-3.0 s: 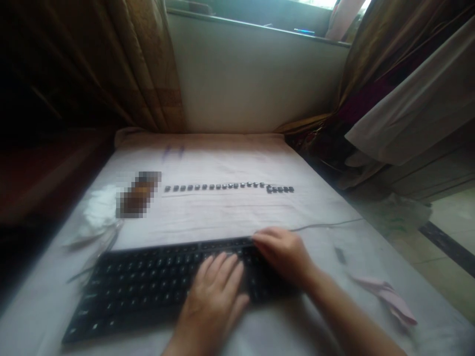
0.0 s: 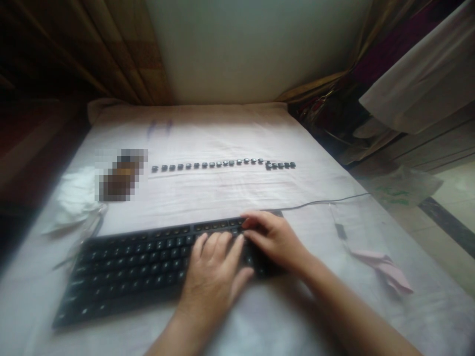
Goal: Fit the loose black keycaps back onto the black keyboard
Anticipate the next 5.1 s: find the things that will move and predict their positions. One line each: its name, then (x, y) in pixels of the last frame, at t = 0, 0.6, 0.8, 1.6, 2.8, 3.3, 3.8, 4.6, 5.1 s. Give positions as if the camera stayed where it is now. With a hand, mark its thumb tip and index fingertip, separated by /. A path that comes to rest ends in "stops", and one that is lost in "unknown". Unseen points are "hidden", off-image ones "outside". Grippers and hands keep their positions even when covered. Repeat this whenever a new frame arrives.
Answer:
black keycap: (269, 167) (269, 167) (269, 167) (267, 167) (261, 166) (261, 175) (263, 174) (260, 176) (249, 241)
left hand: (246, 266)/(241, 239) (246, 265)/(241, 239) (247, 265)/(241, 239) (248, 267)/(238, 238) (248, 265)/(239, 238) (249, 267)/(240, 238) (248, 266)/(239, 238) (244, 263)/(240, 238) (237, 260)/(238, 238)
right hand: (249, 231)/(240, 219) (246, 228)/(238, 222) (246, 229)/(237, 223) (266, 168)/(270, 167) (259, 165)/(261, 163) (265, 177)/(260, 175) (262, 180)/(258, 177) (262, 180)/(258, 179) (255, 243)/(249, 234)

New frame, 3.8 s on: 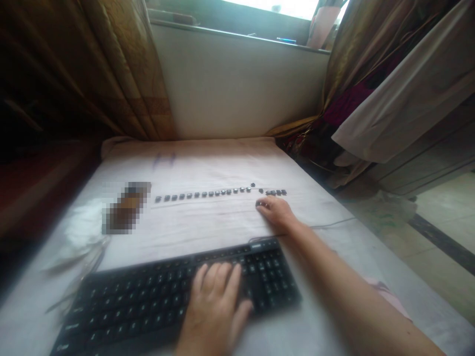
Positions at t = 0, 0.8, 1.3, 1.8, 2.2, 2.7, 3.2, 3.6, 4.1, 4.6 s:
black keycap: (259, 203) (256, 204) (249, 270) (248, 287) (254, 292) (253, 293) (255, 293) (256, 294) (260, 276) (252, 256)
left hand: (250, 300)/(240, 269) (246, 297)/(241, 268) (239, 293)/(239, 269) (242, 287)/(243, 283) (246, 299)/(247, 290) (245, 294)/(244, 289) (247, 294)/(244, 310) (248, 292)/(245, 313) (247, 297)/(250, 304) (245, 296)/(249, 277)
right hand: (259, 208)/(255, 204) (259, 208)/(255, 207) (255, 273)/(249, 264) (252, 293)/(244, 281) (257, 297)/(245, 286) (259, 297)/(255, 298) (263, 293)/(252, 289) (256, 301)/(250, 289) (261, 278)/(257, 273) (254, 259)/(252, 256)

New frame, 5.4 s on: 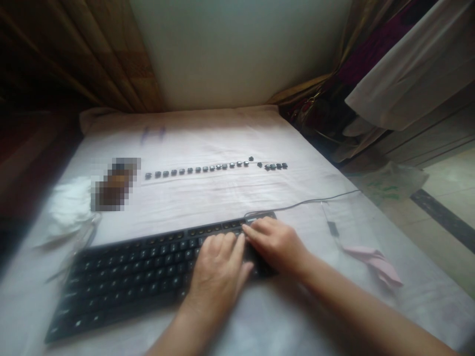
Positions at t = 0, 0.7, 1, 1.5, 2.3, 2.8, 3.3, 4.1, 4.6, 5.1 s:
black keycap: (267, 167) (267, 167) (267, 167) (267, 167) (267, 167) (267, 167) (268, 166) (272, 192) (280, 225) (270, 244)
left hand: (247, 261)/(243, 237) (245, 260)/(244, 237) (245, 259)/(244, 237) (244, 260)/(244, 237) (245, 259)/(245, 238) (236, 256)/(240, 239) (234, 254)/(239, 236) (235, 254)/(239, 235) (235, 255)/(240, 236) (261, 253)/(259, 238)
right hand: (249, 234)/(244, 229) (250, 246)/(246, 227) (251, 244)/(246, 228) (252, 247)/(244, 230) (252, 248)/(243, 231) (283, 211)/(271, 205) (272, 170)/(267, 167) (272, 194)/(269, 191) (280, 229)/(274, 226) (267, 247)/(267, 245)

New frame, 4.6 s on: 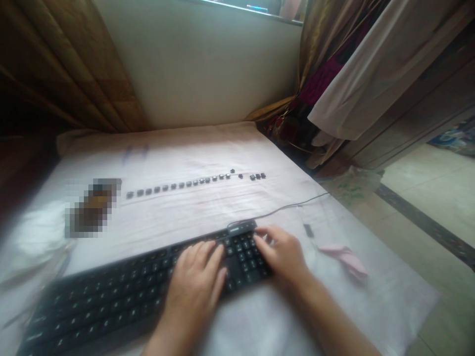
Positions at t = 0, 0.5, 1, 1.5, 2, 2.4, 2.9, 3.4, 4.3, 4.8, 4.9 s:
black keycap: (257, 232) (244, 252) (242, 255) (241, 259) (242, 235) (235, 237) (236, 236) (236, 237) hidden hidden hidden
left hand: (218, 267)/(222, 248) (240, 262)/(238, 247) (239, 264)/(241, 257) (241, 266)/(243, 262) (229, 268)/(234, 255) (237, 270)/(235, 245) (237, 268)/(235, 244) (237, 268)/(235, 244) (237, 264)/(235, 243) stops
right hand: (259, 236)/(255, 234) (245, 255)/(247, 254) (249, 261)/(240, 250) (250, 264)/(240, 257) (247, 240)/(241, 237) (241, 241)/(234, 240) (242, 240)/(233, 239) (239, 240)/(233, 239) (262, 191)/(255, 189) (255, 179)/(252, 177) (255, 178)/(252, 177)

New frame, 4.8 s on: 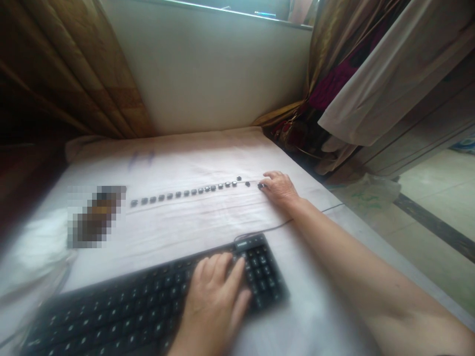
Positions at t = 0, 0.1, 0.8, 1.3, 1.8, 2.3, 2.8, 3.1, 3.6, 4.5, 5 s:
black keycap: (261, 185) (262, 185) (251, 251) (251, 251) (249, 252) hidden hidden hidden hidden hidden hidden
black keycap: (266, 185) (266, 185) (266, 185) (266, 185) (266, 185) (266, 185) (266, 185) (266, 184) (264, 204) (260, 249) (259, 248)
left hand: (242, 285)/(243, 260) (242, 285)/(243, 261) (249, 287)/(247, 259) (254, 287)/(251, 257) (253, 285)/(250, 257) (255, 284)/(250, 257) (254, 284)/(250, 257) (254, 284)/(251, 257) (253, 284)/(251, 257) (269, 291)/(260, 255) (267, 288)/(259, 254)
right hand: (263, 187)/(259, 184) (263, 186)/(260, 185) (257, 256)/(252, 253) (254, 254)/(249, 252) (254, 254)/(249, 255) (258, 237)/(254, 241) (268, 186)/(267, 179) (266, 187)/(264, 185) (266, 206)/(262, 203) (262, 251)/(253, 248) (265, 257)/(252, 248)

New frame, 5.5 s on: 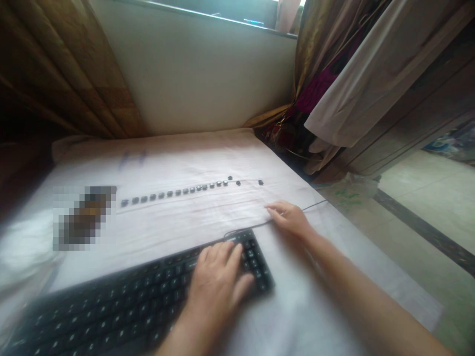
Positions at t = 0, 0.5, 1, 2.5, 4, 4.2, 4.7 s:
black keyboard: (145, 308) (145, 308) (145, 308) (145, 308) (164, 313) (196, 296) (218, 286)
black keycap: (260, 182) (262, 181) (261, 203) (255, 240) hidden hidden hidden
left hand: (248, 273)/(242, 246) (242, 268)/(240, 247) (241, 268)/(240, 247) (255, 271)/(254, 246) outside/(15, 326) (56, 351)/(55, 315) (96, 240)/(105, 227)
right hand: (270, 209)/(263, 208) (262, 185)/(260, 180) (261, 206)/(257, 202) (257, 244)/(249, 240) (259, 243)/(252, 234) (270, 233)/(265, 229) (226, 231)/(223, 225)

